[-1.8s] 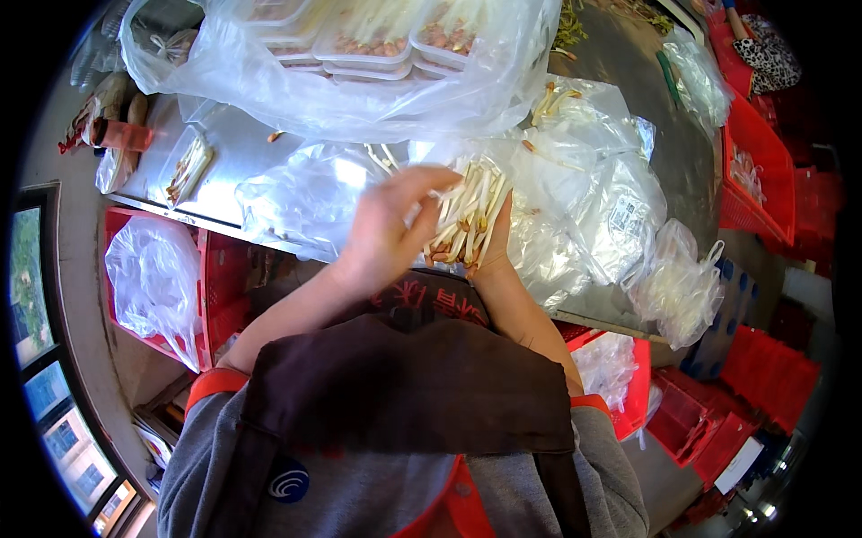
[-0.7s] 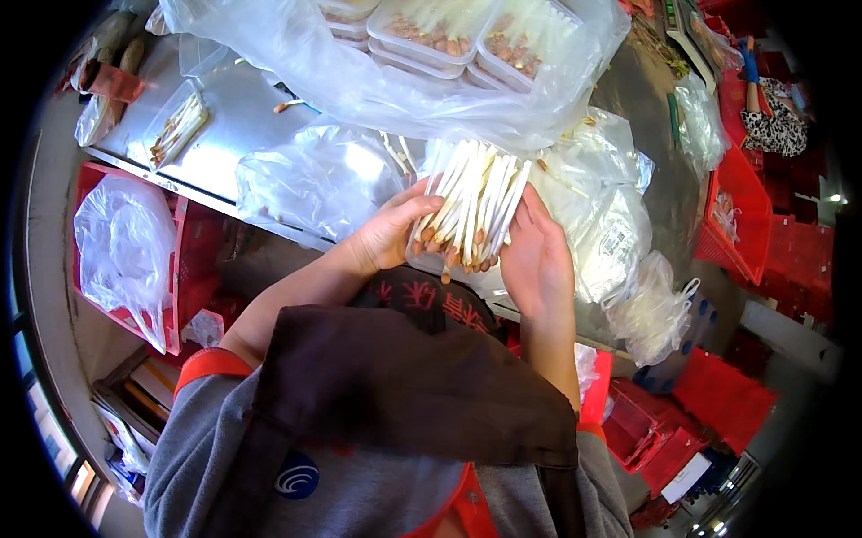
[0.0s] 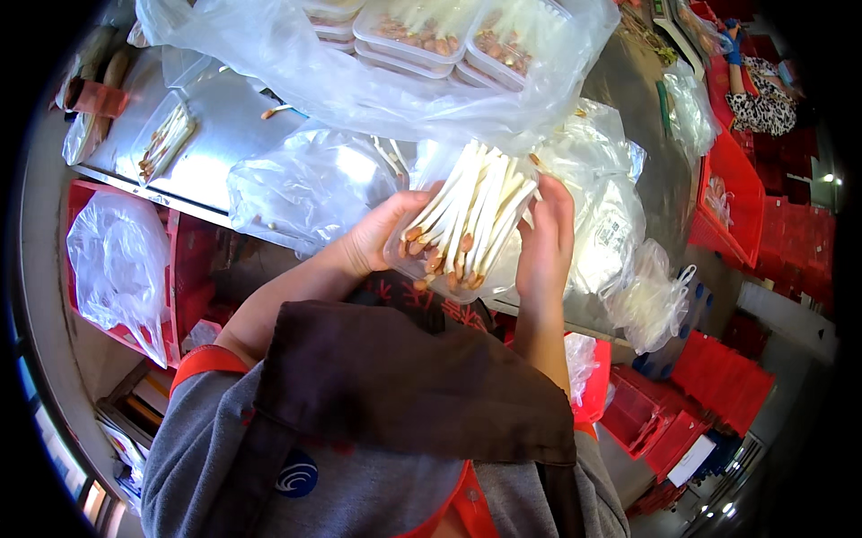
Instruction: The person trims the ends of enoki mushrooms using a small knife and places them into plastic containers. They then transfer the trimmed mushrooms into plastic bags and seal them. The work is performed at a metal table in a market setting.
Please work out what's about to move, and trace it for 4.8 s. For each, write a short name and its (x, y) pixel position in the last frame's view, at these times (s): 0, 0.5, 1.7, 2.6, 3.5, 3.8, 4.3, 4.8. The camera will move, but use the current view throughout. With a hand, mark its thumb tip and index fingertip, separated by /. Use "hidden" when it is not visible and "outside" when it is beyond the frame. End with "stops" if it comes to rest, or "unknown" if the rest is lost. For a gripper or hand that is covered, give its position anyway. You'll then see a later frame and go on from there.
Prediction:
clear plastic tray of white mushroom stalks: (466, 218) (456, 211) (448, 217) (431, 223) (427, 222) (437, 226) stops
left hand: (429, 194)/(467, 192) (390, 171)/(409, 167) (426, 230)/(435, 195) (410, 226)/(411, 193) (409, 209)/(408, 189) (421, 223)/(421, 201) (418, 227)/(422, 203) (417, 229)/(418, 213)
right hand: (538, 202)/(536, 176) (518, 219)/(508, 204) (497, 232)/(500, 209) (473, 235)/(472, 222) (475, 236)/(476, 215) (482, 230)/(482, 213) (479, 222)/(477, 213) (490, 210)/(487, 207)

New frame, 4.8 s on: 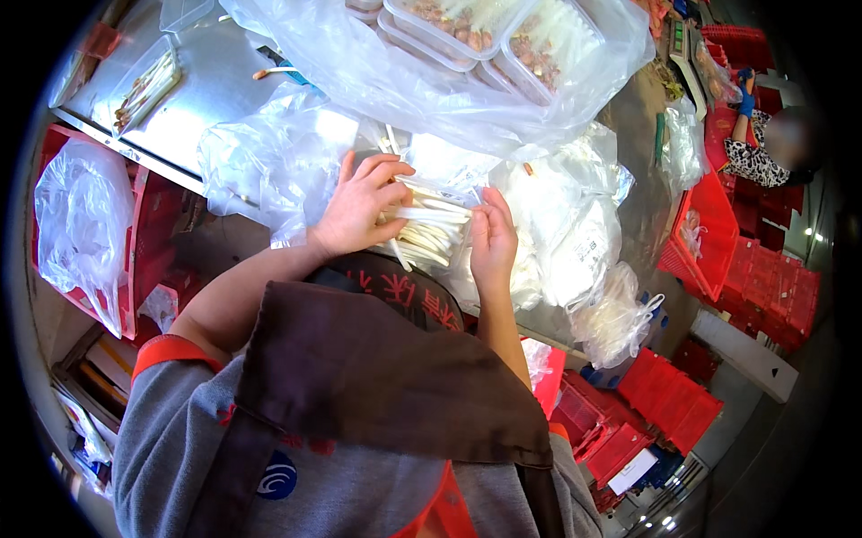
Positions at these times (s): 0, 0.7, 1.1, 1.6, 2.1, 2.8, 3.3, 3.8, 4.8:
clear plastic tray of white mushroom stalks: (423, 222) (428, 231) (427, 224) (409, 231) (427, 243) (421, 226) stops
small blue-handled knife: (288, 70) (288, 70) (288, 70) (288, 70) (297, 71) (439, 163) (460, 235) (510, 224) (504, 193)
left hand: (399, 221)/(403, 205) (417, 210)/(426, 203) (418, 206)/(425, 198) (421, 213)/(429, 204) (438, 207)/(453, 187) (420, 212)/(426, 202) (417, 203)/(417, 199) (409, 203)/(417, 195) (409, 220)/(426, 193)
right hand: (476, 213)/(473, 208) (464, 226)/(467, 215) (500, 239)/(501, 225) (429, 185)/(413, 171) (321, 84)/(331, 80) (455, 188)/(453, 167) (465, 247)/(468, 232) (509, 245)/(510, 233) (474, 226)/(488, 205)

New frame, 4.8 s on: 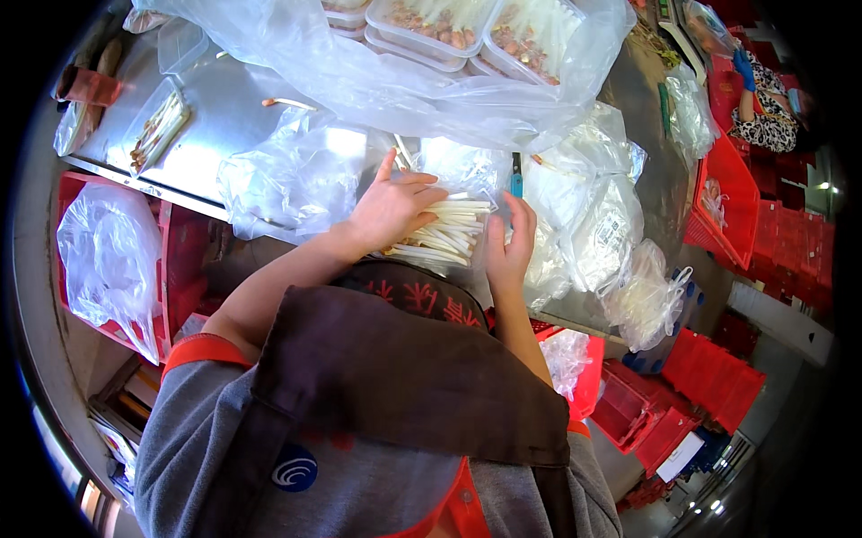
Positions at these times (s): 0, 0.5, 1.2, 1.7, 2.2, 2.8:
clear plastic tray of white mushroom stalks: (436, 226) (433, 227) (425, 228) (428, 228) (420, 221) (420, 217)
left hand: (430, 222)/(442, 194) (429, 218)/(436, 190) (400, 202)/(413, 181) (405, 195)/(416, 170) (405, 215)/(409, 165) (411, 243)/(423, 177)
right hand: (494, 221)/(504, 198) (474, 248)/(488, 224) (471, 215)/(466, 197) (489, 232)/(486, 199) (485, 201)/(474, 175) (489, 198)/(480, 179)

